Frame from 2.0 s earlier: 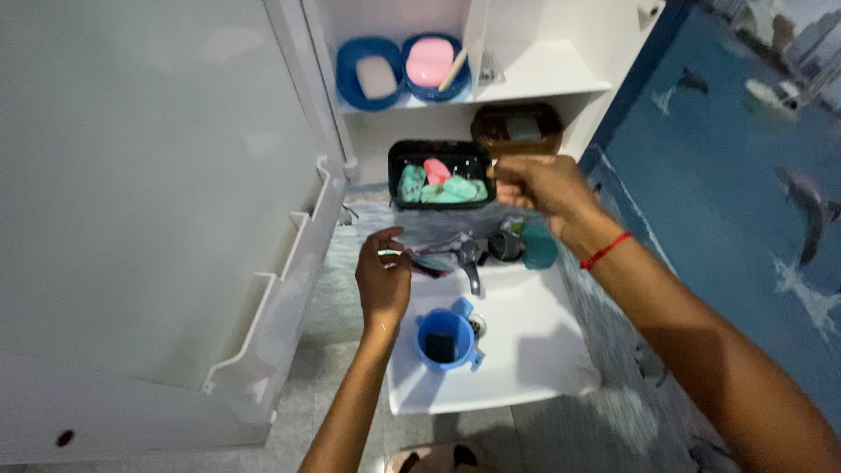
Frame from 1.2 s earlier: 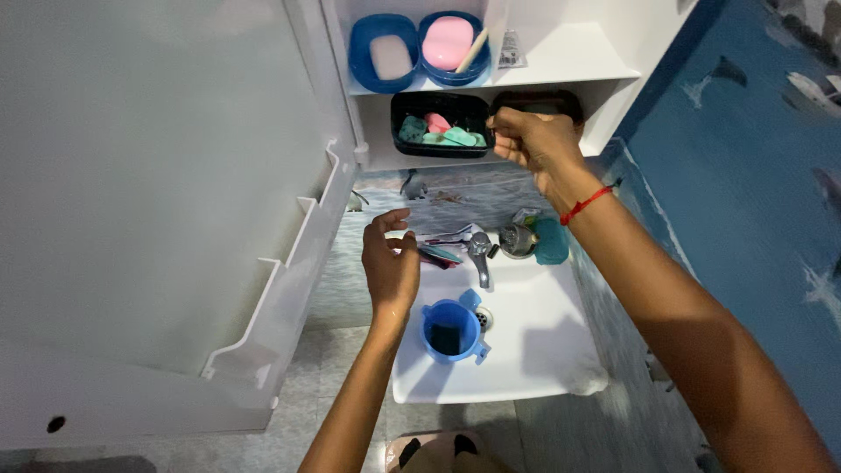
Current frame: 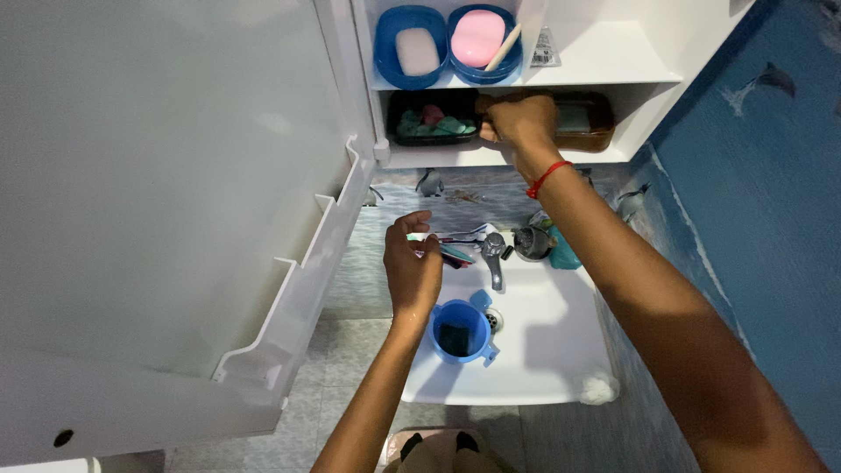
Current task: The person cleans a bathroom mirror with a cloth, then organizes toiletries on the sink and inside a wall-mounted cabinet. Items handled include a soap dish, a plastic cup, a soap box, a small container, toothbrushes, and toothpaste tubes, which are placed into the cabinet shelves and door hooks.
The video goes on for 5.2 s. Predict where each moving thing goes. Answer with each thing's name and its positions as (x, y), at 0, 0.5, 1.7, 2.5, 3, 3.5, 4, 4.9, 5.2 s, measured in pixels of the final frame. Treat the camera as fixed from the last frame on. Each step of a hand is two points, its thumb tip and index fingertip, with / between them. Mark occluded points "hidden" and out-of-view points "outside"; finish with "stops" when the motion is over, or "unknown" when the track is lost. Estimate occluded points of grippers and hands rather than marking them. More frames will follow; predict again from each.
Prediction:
black soap dish with soap pieces: (435, 117) (431, 123) (416, 147) stops
teal soap box: (564, 251) (564, 251) (563, 260) (574, 286) (573, 245) outside outside outside hidden
left hand: (433, 238)/(427, 216) (434, 239)/(428, 214) (544, 317)/(547, 306) (531, 303)/(535, 289) (498, 246)/(503, 224) outside outside outside (491, 136)/(483, 112)
right hand: (489, 111)/(490, 116) (484, 103)/(487, 114) (552, 280)/(585, 254) (560, 297)/(612, 276) (577, 277)/(631, 204) outside outside outside outside

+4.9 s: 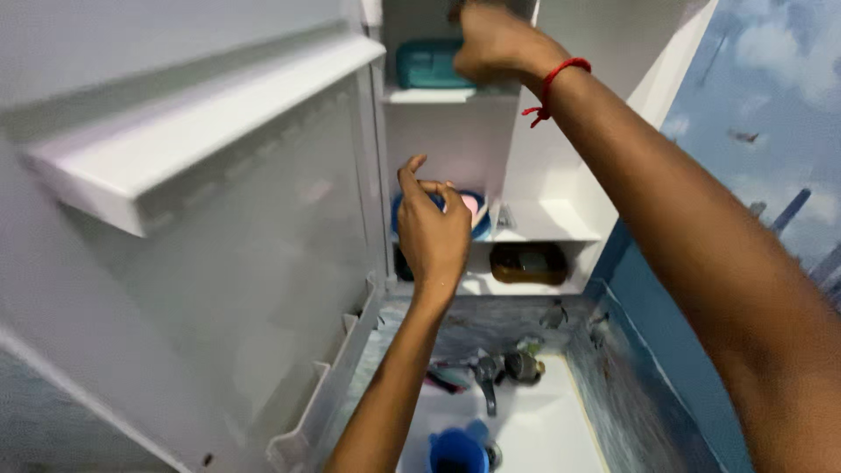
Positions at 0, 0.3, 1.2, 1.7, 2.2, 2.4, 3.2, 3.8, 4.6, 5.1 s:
blue plastic cup: (459, 452) (459, 452) outside outside outside outside outside outside (520, 461) (520, 461)
teal toothbrush: (444, 385) (444, 385) (444, 385) (444, 385) (444, 385) (444, 385) (444, 385) (444, 385) (444, 385) (416, 382)
black razor: (440, 392) (440, 392) (440, 392) (440, 392) (440, 392) (440, 392) (440, 392) (440, 392) (440, 392) (419, 389)
left hand: (446, 186)/(420, 156) (463, 272)/(458, 259) outside outside outside outside outside outside/(489, 448) (426, 471)/(423, 462) (415, 457)/(412, 448)
right hand: (468, 55)/(474, 55) (510, 194)/(513, 160) outside outside outside outside (535, 462)/(541, 469) (514, 469)/(507, 450) (429, 415)/(441, 398) (430, 417)/(438, 396)

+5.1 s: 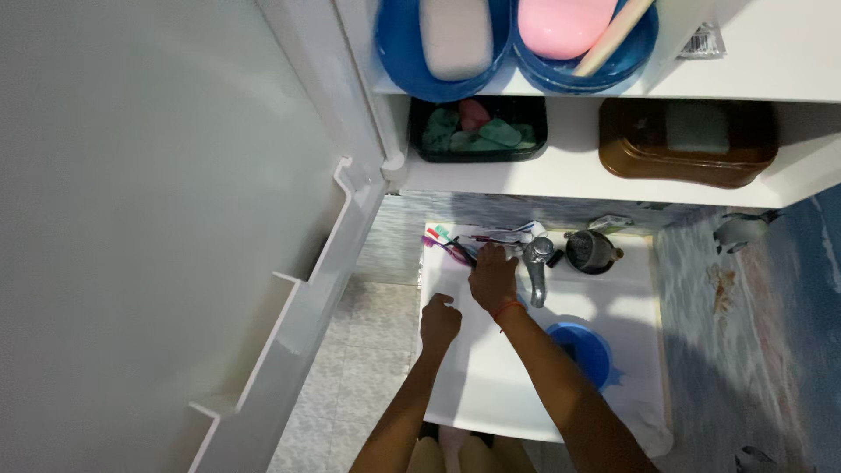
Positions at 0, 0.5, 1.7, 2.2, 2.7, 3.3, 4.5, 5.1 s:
teal toothbrush: (460, 244) (456, 249) (486, 359) (494, 338) (499, 341) (482, 370) (464, 355) (472, 348)
red and white toothbrush: (455, 248) (453, 253) (487, 354) (495, 339) (499, 341) (485, 356) (455, 358) (461, 345)
purple toothbrush: (452, 254) (450, 256) (489, 351) (498, 341) (502, 343) (488, 351) (457, 344) (462, 333)
black razor: (464, 252) (460, 259) (487, 356) (491, 347) (494, 346) (482, 358) (451, 357) (458, 350)
left hand: (451, 311)/(450, 300) (459, 291)/(459, 282) (502, 363)/(490, 356) (499, 357)/(489, 350) (504, 357)/(498, 353) (500, 363)/(502, 365) (467, 336)/(478, 348) (473, 332)/(479, 338)
right hand: (473, 274)/(486, 252) (470, 280)/(478, 261) (539, 269)/(546, 251) (541, 260)/(540, 257) (544, 261)/(537, 259) (553, 307)/(545, 307) (538, 301)/(529, 298) (498, 325)/(485, 328)

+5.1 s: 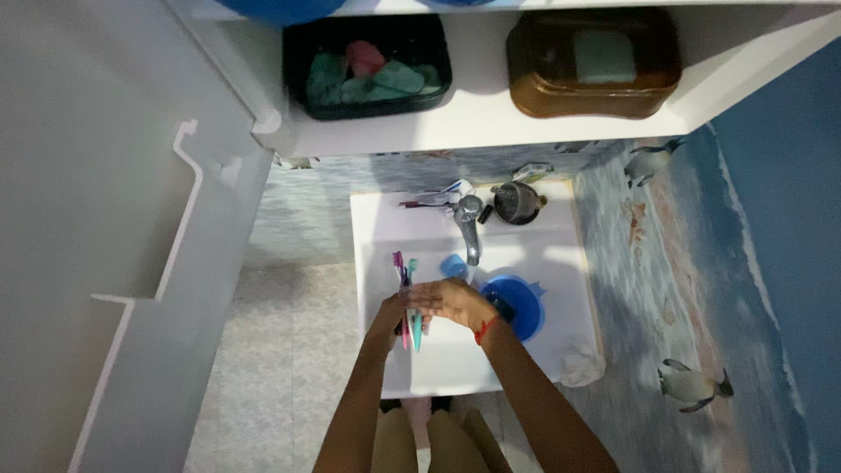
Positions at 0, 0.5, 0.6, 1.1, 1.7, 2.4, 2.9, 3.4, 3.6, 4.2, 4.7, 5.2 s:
teal toothbrush: (415, 309) (413, 316) (410, 321) (402, 325) (404, 313) (433, 304) (447, 301) (440, 307) (434, 312) (411, 332) (376, 334) (384, 347)
red and white toothbrush: (403, 307) (399, 314) (400, 316) (398, 317) (405, 309) (436, 299) (449, 297) (440, 304) (434, 308) (404, 323) (365, 321) (383, 331)
purple toothbrush: (402, 296) (401, 301) (402, 303) (399, 306) (407, 308) (439, 298) (450, 297) (441, 305) (434, 309) (404, 309) (365, 307) (386, 325)
black razor: (401, 313) (400, 308) (401, 310) (400, 307) (409, 310) hidden hidden hidden hidden (392, 336) (358, 338) (380, 337)
left hand: (412, 294)/(419, 299) (415, 304)/(419, 306) (415, 309)/(417, 313) (411, 315)/(411, 319) (408, 324)/(403, 324) (435, 317)/(430, 319) (445, 316)/(441, 318) (436, 325)/(430, 327) (430, 329)/(427, 331) (418, 323)/(424, 323) (389, 325)/(392, 320) (397, 348)/(394, 341)
right hand: (436, 283)/(424, 288) (481, 253)/(472, 253) (481, 252)/(472, 250) (469, 255)/(465, 254) (468, 260)/(460, 264) (470, 249)/(465, 251) (477, 217)/(466, 211) (466, 211)/(469, 207) (461, 214)/(476, 205) (438, 319)/(428, 304) (475, 321)/(463, 296) outside

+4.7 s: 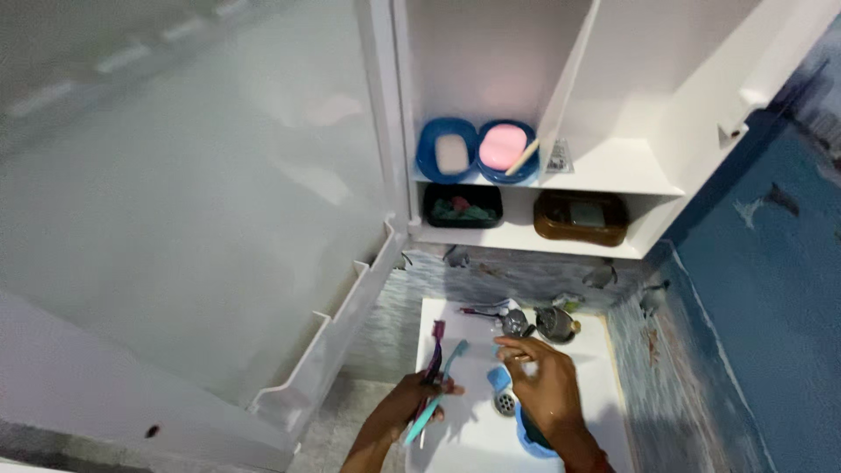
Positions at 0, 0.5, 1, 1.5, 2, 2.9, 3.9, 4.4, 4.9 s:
teal toothbrush: (436, 393) (441, 408) (443, 402) (472, 396) (475, 395) (492, 385) (480, 363) (472, 255) (464, 194)
red and white toothbrush: (430, 381) (440, 397) (433, 382) (460, 392) (468, 392) (480, 384) (456, 361) (427, 278) (328, 298)
purple toothbrush: (431, 371) (443, 392) (435, 370) (458, 385) (468, 400) (478, 388) (450, 374) (427, 300) (342, 326)
black razor: (423, 394) (438, 402) (430, 389) (462, 411) (466, 413) (487, 402) (466, 378) (457, 320) (367, 330)
left hand: (448, 386)/(449, 386) (451, 412)/(447, 409) (449, 388)/(451, 389) (473, 401)/(474, 400) (485, 413)/(479, 409) (419, 425)/(436, 416) (481, 378)/(492, 373) (450, 296)/(477, 299) (366, 316)/(401, 305)
right hand: (511, 362)/(504, 345) (372, 243)/(367, 235) (436, 270)/(431, 261) (466, 424)/(465, 410) (466, 442)/(479, 408) (482, 427)/(496, 420) (466, 407)/(487, 361) (478, 317)/(461, 292) (463, 263)/(463, 209)

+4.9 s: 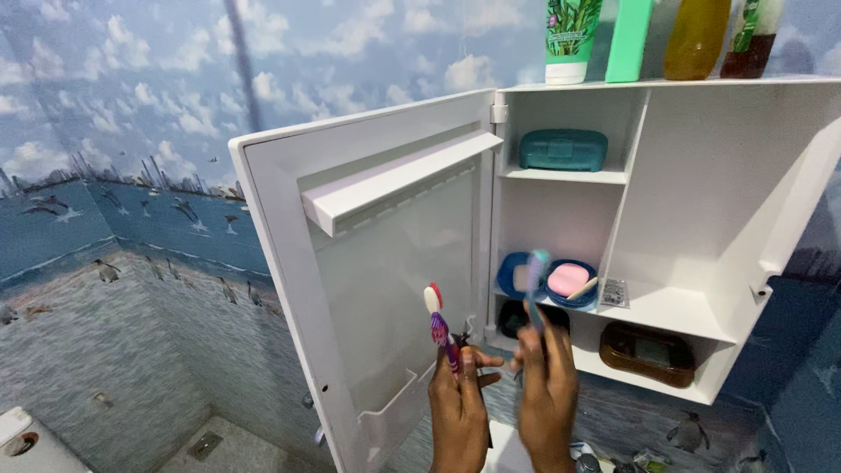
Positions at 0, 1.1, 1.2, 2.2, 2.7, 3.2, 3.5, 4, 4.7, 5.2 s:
teal toothbrush: (535, 309) (452, 235) (451, 235) (444, 237) stops
red and white toothbrush: (447, 339) (422, 344) (424, 342) (433, 345) (407, 367) (412, 362) (410, 360) (419, 351) (456, 281) (435, 257)
purple toothbrush: (451, 357) (425, 365) (425, 361) (428, 353) (409, 383) (414, 379) (411, 376) (418, 362) (415, 357) (404, 363)
black razor: (465, 361) (432, 348) (431, 347) (474, 336) (468, 304) (458, 318) (451, 318) stops
left hand: (466, 352)/(486, 356) (434, 348)/(456, 357) (435, 347)/(458, 359) (439, 338)/(466, 330) (421, 366)/(440, 354) (423, 363)/(439, 355) (420, 359)/(438, 355) (429, 351)/(445, 344) (429, 345)/(432, 316) (415, 349)/(422, 321)
right hand: (527, 337)/(530, 308) (452, 242)/(461, 237) (450, 243)/(461, 236) (479, 353)/(487, 326) (472, 310)/(484, 309) (469, 317)/(477, 312) (459, 324)/(468, 323) (478, 330)/(483, 337) (462, 316)/(458, 305) (437, 289)/(442, 276)

